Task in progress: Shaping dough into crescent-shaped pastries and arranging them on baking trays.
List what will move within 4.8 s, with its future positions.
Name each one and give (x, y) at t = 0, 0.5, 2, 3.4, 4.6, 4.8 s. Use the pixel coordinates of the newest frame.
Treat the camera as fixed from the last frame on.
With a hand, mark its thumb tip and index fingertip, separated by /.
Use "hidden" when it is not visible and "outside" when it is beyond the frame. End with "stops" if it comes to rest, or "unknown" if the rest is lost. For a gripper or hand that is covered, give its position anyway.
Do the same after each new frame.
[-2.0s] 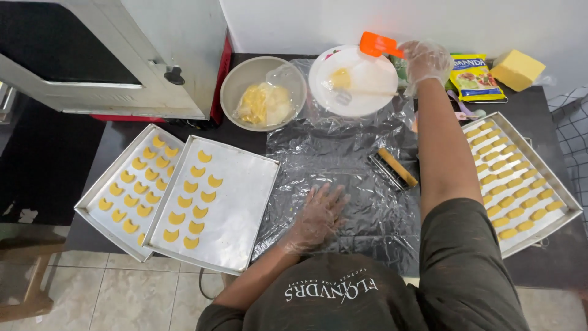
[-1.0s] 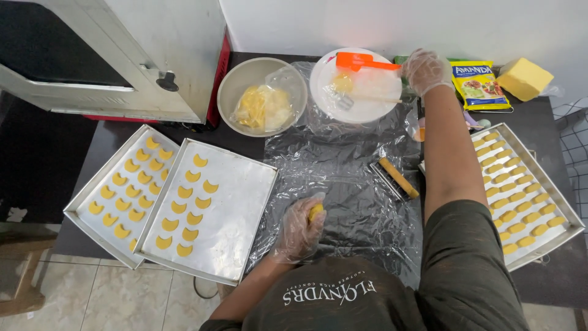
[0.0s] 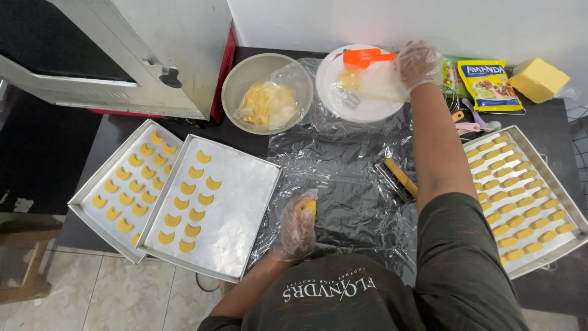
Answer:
ball of yellow dough: (310, 210) (299, 212) (291, 225) (292, 225) (338, 237) (334, 237)
left hand: (307, 210)/(318, 195) (291, 213)/(296, 194) (280, 225)/(286, 205) (278, 228)/(285, 208) (299, 228)/(293, 198) (291, 237)/(285, 198)
right hand: (414, 61)/(413, 49) (400, 134)/(413, 155) (357, 216)/(369, 230) (340, 230)/(335, 230) (335, 213)/(327, 192) (313, 223)/(310, 197)

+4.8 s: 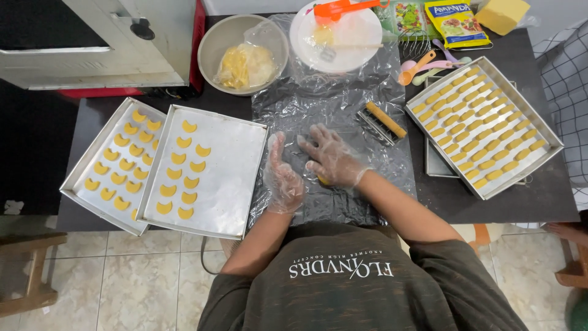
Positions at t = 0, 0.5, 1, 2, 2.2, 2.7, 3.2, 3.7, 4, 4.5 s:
half-filled tray of crescent pastries: (204, 171) (204, 171) (204, 171) (204, 171) (204, 171) (204, 171) (204, 171) (203, 169) (197, 174) (169, 180)
left hand: (285, 173)/(274, 138) (287, 169)/(277, 137) (287, 175)/(282, 140) (311, 159)/(306, 140) (327, 172)/(323, 158) (274, 181)/(265, 173) (200, 226)/(173, 232) (197, 224)/(178, 225) (182, 233)/(166, 232) (147, 238)/(130, 233)
right hand: (305, 167)/(299, 144) (303, 182)/(291, 156) (344, 143)/(320, 120) (327, 185)/(318, 173) (364, 145)/(360, 127) (369, 143)/(370, 136) (258, 124)/(254, 123) (245, 123)/(255, 123) (244, 123)/(253, 123) (227, 129)/(234, 128)

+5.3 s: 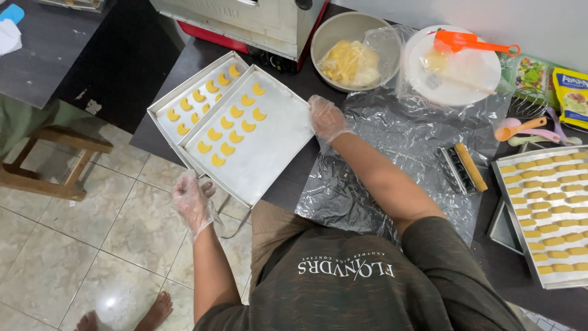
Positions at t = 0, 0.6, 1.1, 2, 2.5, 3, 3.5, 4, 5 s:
wooden-handled pastry blender: (463, 169) (463, 169) (463, 169) (463, 169) (463, 169) (463, 169) (467, 170) (471, 170) (584, 87)
left hand: (195, 178)/(188, 177) (196, 171)/(184, 161) (167, 171)/(163, 154) (160, 144)/(163, 128) (161, 130)/(157, 123) (140, 144)/(121, 139) (331, 185)/(334, 172) (361, 163)/(352, 137) (377, 109)/(363, 111)
right hand: (308, 109)/(311, 110) (314, 108)/(316, 108) (314, 110)/(314, 109) (310, 104)/(312, 104) (302, 98)/(309, 101) (312, 96)/(316, 85) (451, 140)/(455, 129) (473, 188)/(493, 174) outside

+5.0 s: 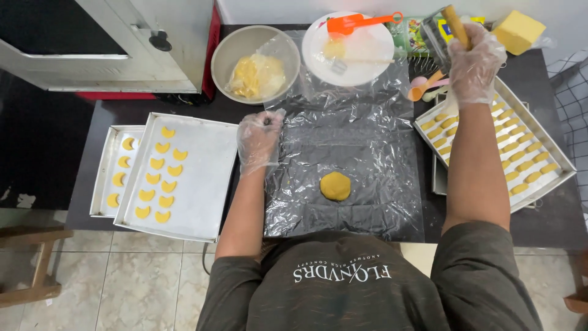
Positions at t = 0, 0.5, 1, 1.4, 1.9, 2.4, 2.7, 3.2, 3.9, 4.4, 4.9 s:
wooden-handled pastry blender: (447, 33) (440, 20) (373, 33) (352, 57) stops
clear plastic sheet: (334, 88) (328, 92) (338, 129) (331, 142) (343, 159) (344, 171) (343, 176) (340, 181) (338, 174) stops
left hand: (281, 112)/(274, 117) (257, 148)/(275, 136) (264, 183)/(263, 163) (269, 175)/(274, 174) (301, 220)/(302, 195) (283, 222)/(282, 197) (275, 218)/(277, 214) (330, 217)/(330, 193) (330, 208)/(332, 183) (331, 202)/(331, 175) (333, 206)/(330, 176)
right hand: (459, 41)/(463, 26) (449, 24)/(451, 11) (385, 32)/(379, 24) (361, 56)/(356, 44) (403, 44)/(388, 40) (404, 201)/(392, 196) (391, 226)/(390, 225) (337, 196)/(360, 153) (335, 184)/(347, 151) (328, 202)/(337, 171) (327, 200)/(333, 170)

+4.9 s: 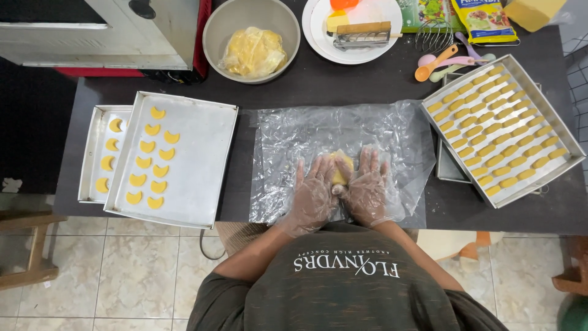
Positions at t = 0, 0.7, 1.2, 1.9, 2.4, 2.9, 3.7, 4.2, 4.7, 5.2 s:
left hand: (335, 195)/(332, 165) (338, 187)/(316, 162) (339, 195)/(314, 163) (336, 197)/(314, 164) (343, 200)/(315, 163) (346, 205)/(326, 165) (342, 201)/(324, 166) (343, 201)/(314, 161) (332, 196)/(311, 162) (341, 199)/(311, 160)
right hand: (329, 189)/(336, 158) (333, 187)/(344, 157) (341, 186)/(356, 157) (330, 202)/(333, 164) (338, 209)/(330, 180) (336, 203)/(335, 173) (336, 186)/(341, 156) (325, 198)/(332, 161) (321, 212)/(317, 183) (328, 188)/(323, 165)

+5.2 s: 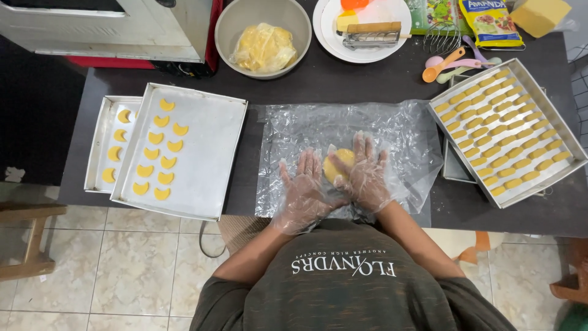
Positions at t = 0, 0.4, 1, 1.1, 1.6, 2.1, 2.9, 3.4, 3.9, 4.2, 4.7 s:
left hand: (348, 192)/(318, 153) (343, 196)/(317, 155) (346, 197)/(318, 153) (354, 200)/(319, 155) (347, 198)/(319, 155) (352, 206)/(320, 154) (354, 200)/(319, 156) (354, 203)/(319, 155) (350, 198)/(319, 155) (352, 203)/(319, 156) (353, 204)/(318, 154)
right hand: (333, 183)/(329, 160) (331, 209)/(325, 183) (336, 198)/(333, 174) (339, 192)/(336, 168) (339, 200)/(336, 175) (350, 189)/(351, 165) (342, 189)/(344, 163) (352, 183)/(357, 157) (334, 186)/(334, 159) (337, 181)/(338, 155) (349, 179)/(357, 152)

